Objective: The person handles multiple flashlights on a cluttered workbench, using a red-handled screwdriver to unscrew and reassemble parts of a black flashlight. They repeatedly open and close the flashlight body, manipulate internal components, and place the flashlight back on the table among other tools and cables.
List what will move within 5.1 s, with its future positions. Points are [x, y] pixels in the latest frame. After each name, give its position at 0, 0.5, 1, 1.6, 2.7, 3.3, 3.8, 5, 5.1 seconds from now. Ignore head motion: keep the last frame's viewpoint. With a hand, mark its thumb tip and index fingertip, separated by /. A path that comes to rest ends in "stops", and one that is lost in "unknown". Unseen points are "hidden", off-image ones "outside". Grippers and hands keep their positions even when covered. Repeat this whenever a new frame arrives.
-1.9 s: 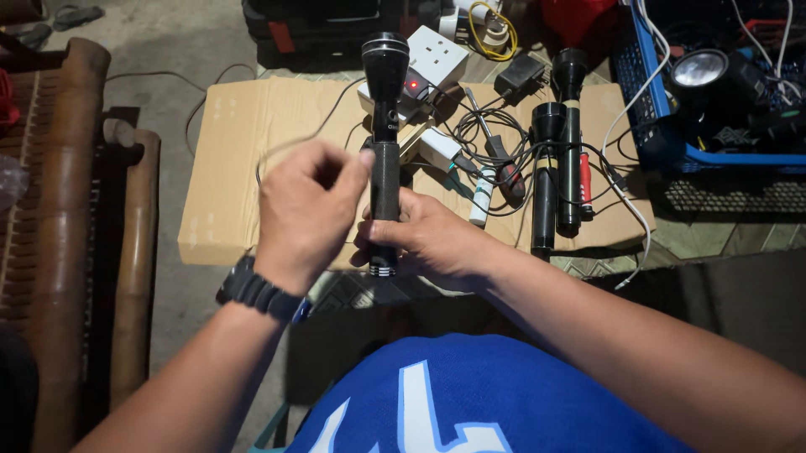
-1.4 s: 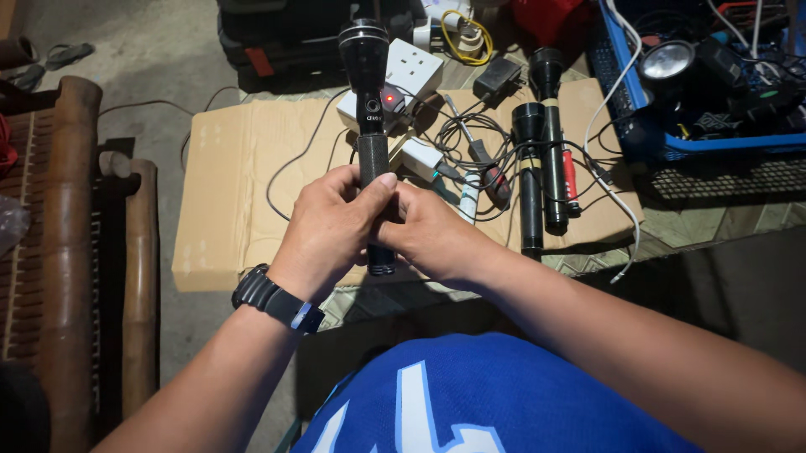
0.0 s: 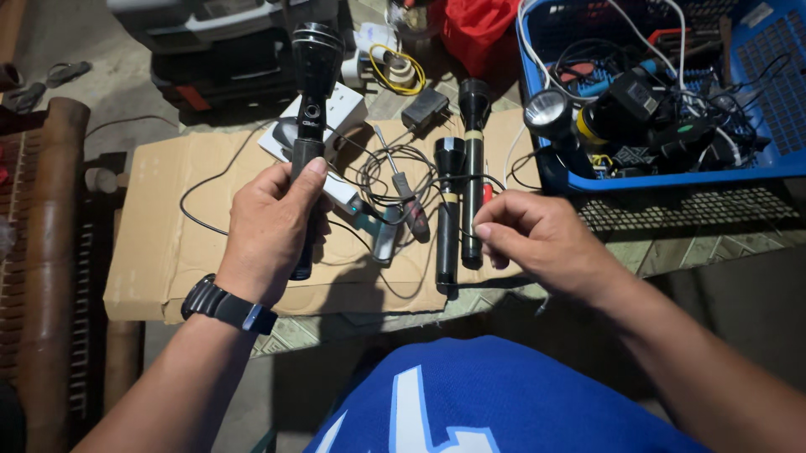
black flashlight with silver rings: [309, 148] [309, 156] [315, 159] [327, 149] [341, 137] [344, 134] [354, 132] [349, 133] [348, 134]
left hand: [320, 165]/[322, 198] [332, 180]/[321, 201] [339, 183]/[330, 194] [348, 175]/[337, 177] [357, 160]/[346, 168] [353, 149]/[353, 166] stops
right hand: [483, 228]/[478, 233] [541, 203]/[532, 207] [550, 181]/[549, 190] [561, 190]/[557, 200] [583, 200]/[576, 203] [617, 182]/[610, 183] [619, 180]/[612, 183] [670, 176]/[657, 164] [674, 174]/[659, 162]

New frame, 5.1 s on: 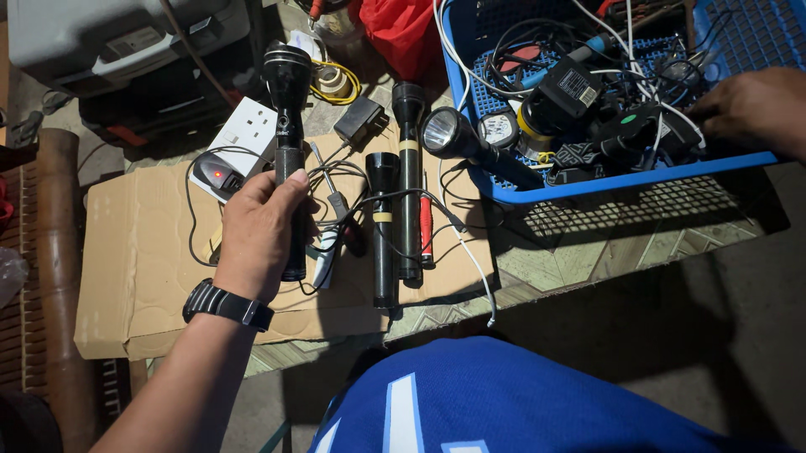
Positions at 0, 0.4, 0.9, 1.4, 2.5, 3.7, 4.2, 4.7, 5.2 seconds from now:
black flashlight with silver rings: [290, 159] [287, 161] [277, 165] [284, 163] [253, 174] [287, 202] [300, 204] [308, 197] [295, 199]
small coiled metal wire: hidden hidden hidden hidden hidden [274, 118] [263, 150] [292, 110] hidden
left hand: [302, 174]/[309, 188] [301, 177]/[305, 192] [291, 179]/[297, 196] [297, 178]/[303, 195] [250, 181]/[274, 200] [305, 234]/[290, 222] [318, 238]/[304, 229] [325, 231]/[312, 221] [304, 223]/[310, 233]
right hand: [708, 132]/[691, 117] [703, 135]/[692, 119] [737, 90]/[734, 86] [786, 38]/[768, 44] [446, 110]/[429, 64] [261, 133]/[277, 104] [255, 161]/[268, 138] [280, 122]/[281, 100] outside

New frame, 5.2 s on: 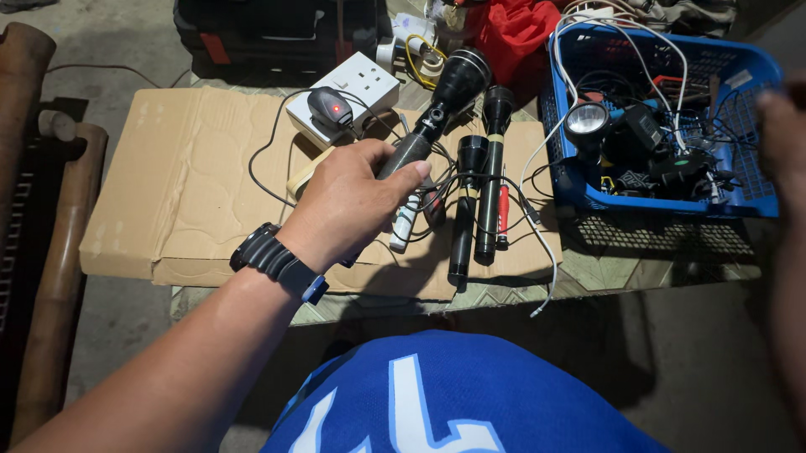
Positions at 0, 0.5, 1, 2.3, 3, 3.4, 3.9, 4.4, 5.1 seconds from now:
black flashlight with silver rings: [416, 146] [415, 151] [408, 148] [400, 142] [378, 143] [380, 141] [370, 144] [377, 140] [379, 136]
red-handled screwdriver: [504, 204] [504, 204] [504, 204] hidden hidden [513, 196] [513, 199] [528, 201] [584, 226]
left hand: [426, 167]/[405, 183] [425, 179]/[399, 169] [420, 180]/[390, 163] [410, 172]/[381, 156] [386, 171]/[362, 159] [385, 166]/[352, 141] [377, 167]/[349, 142] [385, 163]/[358, 142] [390, 155]/[379, 129]
right hand: [762, 93]/[762, 88] [533, 121]/[529, 114] [440, 118]/[457, 112] [438, 106]/[453, 107] [461, 170]/[461, 161] [515, 214]/[528, 199] [509, 223]/[526, 214] [528, 217]/[533, 225] [591, 241]/[587, 234]

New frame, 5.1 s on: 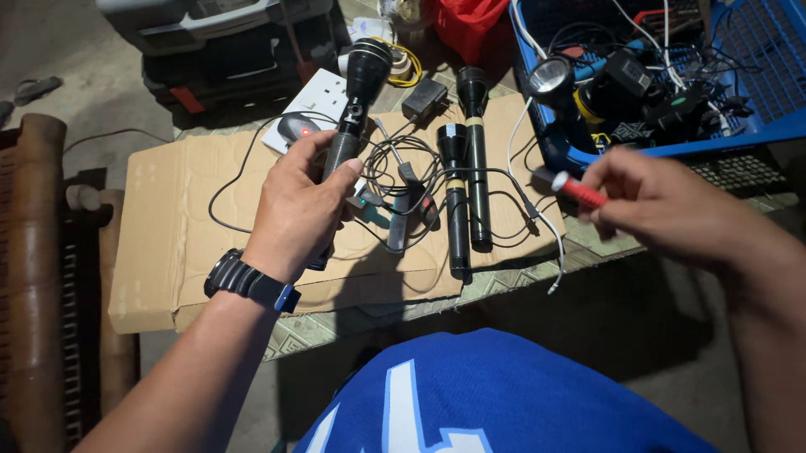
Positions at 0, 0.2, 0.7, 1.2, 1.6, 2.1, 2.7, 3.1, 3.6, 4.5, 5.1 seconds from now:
black flashlight with silver rings: [344, 147] [346, 147] [346, 148] [350, 152] [352, 154] [350, 153] [349, 155] [350, 161] [354, 159] [351, 158] [359, 165]
red-handled screwdriver: [577, 190] [566, 149] [420, 138] [413, 137] [409, 137] [422, 136] [417, 138] [419, 138] [413, 146] [427, 153] [428, 156]
left hand: [358, 164]/[344, 140] [361, 162]/[349, 142] [358, 167]/[339, 131] [358, 174]/[340, 135] [362, 174]/[344, 138] [358, 174]/[341, 137] [355, 176]/[348, 141] [361, 174]/[362, 145] [360, 182]/[355, 144] [362, 185]/[344, 136] [366, 199]/[357, 152]
right hand: [585, 205]/[580, 198] [560, 171]/[560, 156] [427, 155]/[413, 126] [421, 151]/[411, 127] [414, 152]/[405, 133] [435, 155]/[418, 131] [424, 151]/[411, 133] [425, 152]/[410, 137] [418, 160]/[412, 142] [432, 169]/[393, 119] [430, 174]/[384, 136]

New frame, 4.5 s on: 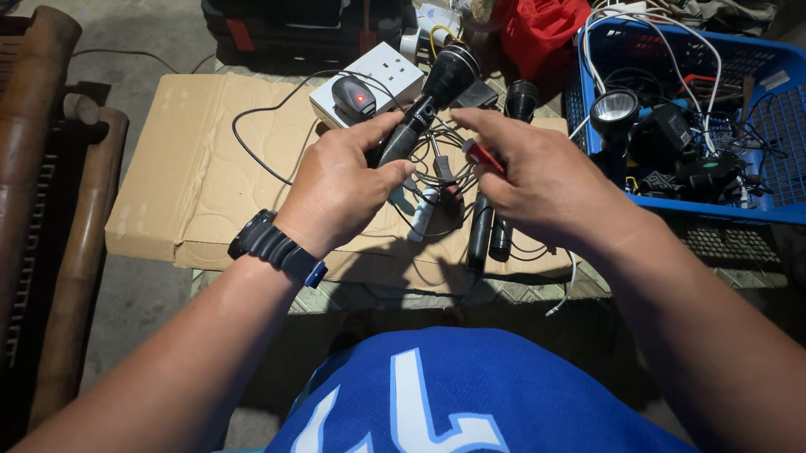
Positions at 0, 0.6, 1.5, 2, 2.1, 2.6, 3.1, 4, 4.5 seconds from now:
black flashlight with silver rings: [403, 140] [410, 149] [384, 136] [373, 129] [358, 132] [317, 131] [314, 134] [302, 133] [309, 130]
red-handled screwdriver: [481, 154] [482, 157] [483, 161] [406, 138] [396, 137] [374, 118] [354, 118] [340, 123] [343, 117]
left hand: [408, 169]/[399, 116] [409, 184]/[409, 135] [392, 159]/[380, 126] [337, 136]/[333, 131] [328, 92]/[335, 109] [279, 74]/[316, 87] [267, 67]/[323, 88] [258, 61]/[321, 89] [267, 57]/[329, 98]
right hand: [483, 170]/[456, 112] [478, 175]/[440, 126] [448, 153]/[450, 149] [358, 148]/[366, 143] [350, 159]/[360, 149] [363, 118]/[344, 97] [349, 127]/[355, 113] [332, 133]/[338, 126] [334, 124]/[335, 123]

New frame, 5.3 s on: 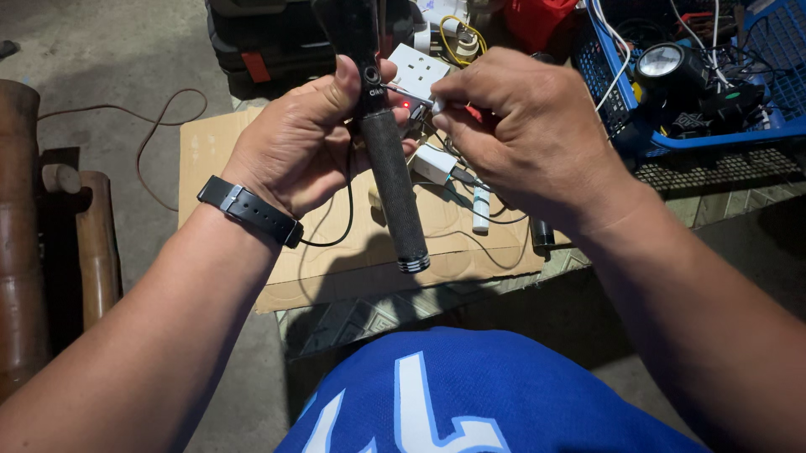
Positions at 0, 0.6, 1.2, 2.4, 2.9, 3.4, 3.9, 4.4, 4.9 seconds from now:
black flashlight with silver rings: [380, 126] [364, 138] [337, 190] [333, 210] [335, 216] [336, 206] [332, 208] stops
red-handled screwdriver: [453, 108] [483, 176] [514, 176] [524, 194] [562, 191] [617, 189] [624, 182] [581, 168] [592, 171]
left hand: [342, 56]/[390, 71] [346, 87]/[367, 106] [333, 148]/[337, 162] [345, 180]/[325, 186] [347, 187]/[314, 177] [353, 205]/[330, 214] [395, 234]/[374, 242] [427, 268]/[411, 277] [334, 221]/[303, 219]
right hand: [442, 120]/[441, 98] [474, 176]/[476, 165] [500, 160]/[503, 154] [505, 180]/[507, 173] [552, 174]/[549, 166] [616, 184]/[611, 179] [620, 191]/[624, 172] [589, 182]/[586, 164] [603, 172]/[598, 157]

